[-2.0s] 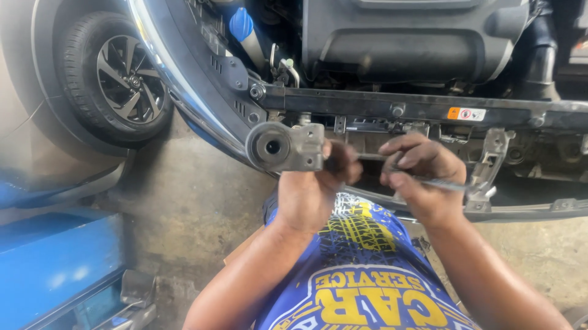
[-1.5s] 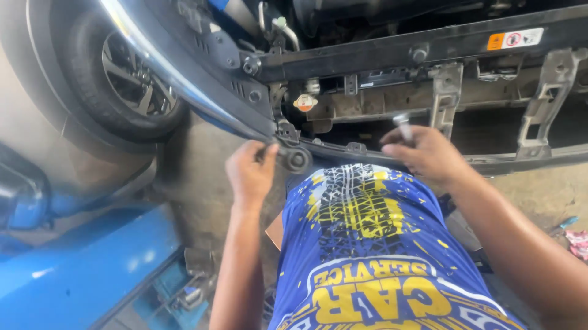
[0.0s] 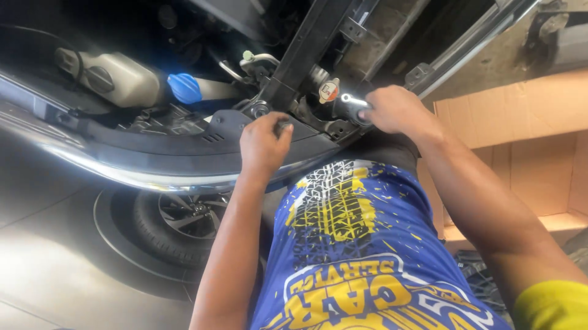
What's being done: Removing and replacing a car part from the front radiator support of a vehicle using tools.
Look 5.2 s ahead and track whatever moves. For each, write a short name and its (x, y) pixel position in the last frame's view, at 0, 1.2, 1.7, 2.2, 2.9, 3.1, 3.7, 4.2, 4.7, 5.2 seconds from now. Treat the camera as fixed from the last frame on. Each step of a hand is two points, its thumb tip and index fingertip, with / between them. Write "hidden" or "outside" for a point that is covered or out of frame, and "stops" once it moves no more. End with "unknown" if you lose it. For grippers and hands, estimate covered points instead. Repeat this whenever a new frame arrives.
metal mounting bracket with round rubber bushing: (345, 109) (326, 112) stops
small silver wrench: (360, 103) (329, 100) (323, 102) stops
left hand: (291, 127)/(286, 119) (337, 135)/(329, 137) (336, 136)/(330, 133) (303, 102)/(301, 94) (299, 89)/(307, 34) (305, 93)/(305, 38) (300, 94)/(305, 39) (290, 78)/(304, 41) (291, 73)/(303, 39) (296, 86)/(306, 41)
right hand: (360, 113)/(372, 109) (333, 116)/(349, 117) (322, 111)/(332, 114) (334, 114)/(336, 115) (335, 111)/(336, 112) (338, 113)/(336, 111) (336, 114)/(333, 111) (334, 110)/(336, 111) (324, 117)/(336, 112) (333, 112)/(335, 109)

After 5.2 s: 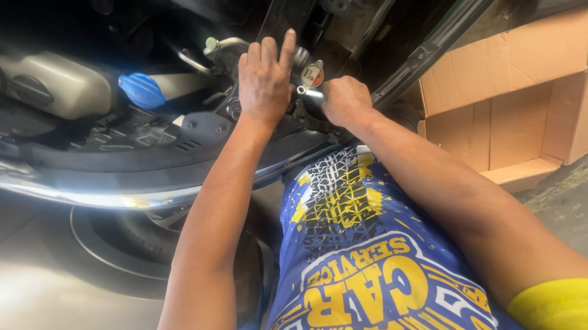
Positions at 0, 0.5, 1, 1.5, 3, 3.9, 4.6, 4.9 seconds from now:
metal mounting bracket with round rubber bushing: (314, 106) (305, 108) (306, 109) (307, 105) (331, 81) (327, 93) (328, 98) (312, 116)
small silver wrench: (314, 93) (306, 96) (307, 96) (312, 93) (387, 71) (389, 136) (365, 160) (350, 161)
left hand: (282, 80)/(289, 30) (288, 84)/(287, 31) (289, 82)/(285, 29) (300, 87)/(288, 70) (327, 91)/(314, 98) (328, 137)/(343, 101) (312, 133)/(356, 139) (307, 149)/(319, 138)
right hand: (325, 103)/(326, 98) (323, 106)/(324, 104) (327, 105)/(325, 103) (321, 105)/(327, 101) (396, 94)/(389, 97) (432, 133)/(395, 126) (420, 174)/(400, 175) (371, 138)/(351, 131)

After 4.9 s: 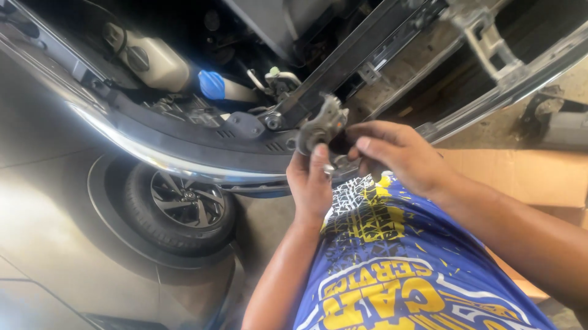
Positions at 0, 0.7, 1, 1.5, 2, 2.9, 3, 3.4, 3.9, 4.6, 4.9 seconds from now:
metal mounting bracket with round rubber bushing: (322, 125) (369, 148) (339, 144) hidden hidden (333, 135) stops
small silver wrench: (338, 168) (261, 183) (265, 170) hidden hidden (312, 56) (312, 54) stops
left hand: (310, 146)/(321, 144) (249, 150)/(275, 170) (284, 153)/(277, 163) unknown
right hand: (358, 153)/(345, 145) (371, 160)/(378, 143) (344, 145)/(352, 140) unknown

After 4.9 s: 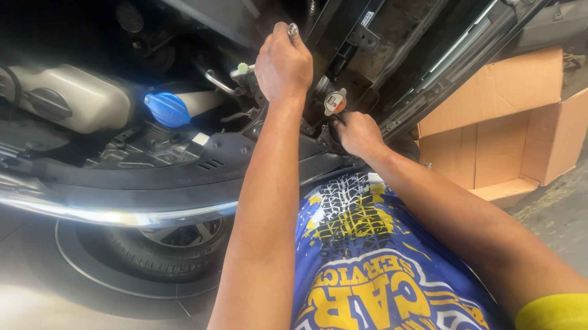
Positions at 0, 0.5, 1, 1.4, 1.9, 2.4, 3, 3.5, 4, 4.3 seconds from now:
small silver wrench: (293, 32) (291, 29) (295, 30) (292, 31) (289, 32) (280, 29) (312, 124) (312, 131) stops
left hand: (293, 27)/(291, 37) (292, 26)/(289, 35) (295, 25)/(292, 30) (297, 39)/(297, 51) (297, 25)/(293, 33) (288, 24)/(285, 38) (308, 124)/(318, 103) (309, 147)/(311, 105) (305, 143)/(309, 112) (306, 141)/(309, 113)
right hand: (334, 122)/(338, 121) (332, 120)/(347, 133) (340, 125)/(344, 127) (327, 104)/(331, 89) (326, 101)/(322, 98) (344, 165)/(344, 137) (326, 152)/(330, 122) (316, 151)/(326, 127) (324, 140)/(328, 121) (325, 149)/(330, 125)

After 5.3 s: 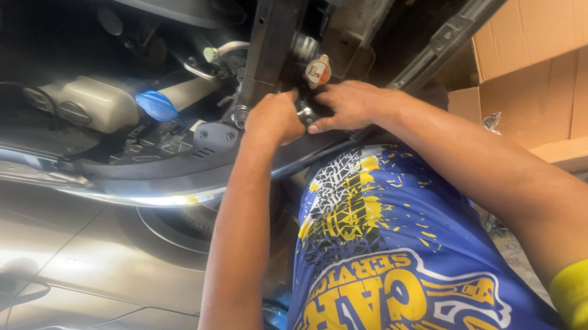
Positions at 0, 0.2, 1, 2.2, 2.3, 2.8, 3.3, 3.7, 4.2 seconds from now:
small silver wrench: (304, 113) (301, 113) (253, 179) (286, 196) (287, 195) (276, 167) (264, 156) (240, 164) (274, 115)
small dark bolt: hidden hidden hidden hidden hidden (306, 160) (336, 100) (341, 80) hidden
left hand: (301, 129)/(296, 97) (300, 126)/(295, 94) (264, 176)/(261, 146) (281, 190)/(301, 149) (282, 182)/(301, 148) (294, 168)/(303, 169) (278, 155)/(276, 144) (252, 158)/(251, 148) (278, 115)/(277, 103)
right hand: (312, 133)/(323, 107) (308, 132)/(320, 110) (313, 137)/(322, 102) (300, 204)/(285, 198) (298, 204)/(286, 195) (317, 164)/(315, 151) (341, 107)/(340, 101) (344, 87)/(351, 82) (328, 96)/(332, 87)

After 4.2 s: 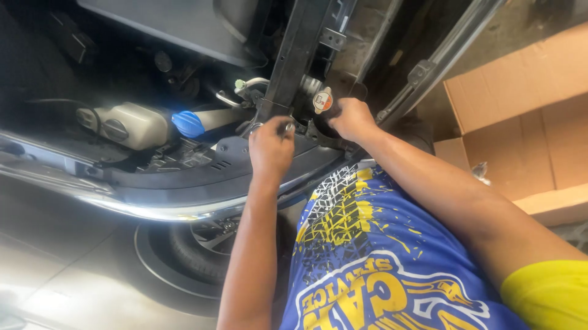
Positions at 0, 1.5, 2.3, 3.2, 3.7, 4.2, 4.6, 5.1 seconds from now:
small silver wrench: (287, 128) (282, 137) (378, 117) outside outside outside outside outside
left hand: (290, 128)/(290, 120) (292, 133)/(293, 126) (389, 107)/(391, 101) outside (350, 100)/(349, 94) (332, 112)/(330, 112) (326, 115)/(327, 110) (320, 101)/(326, 104)
right hand: (330, 124)/(333, 118) (322, 129)/(324, 122) (422, 130)/(382, 101) outside outside outside outside outside

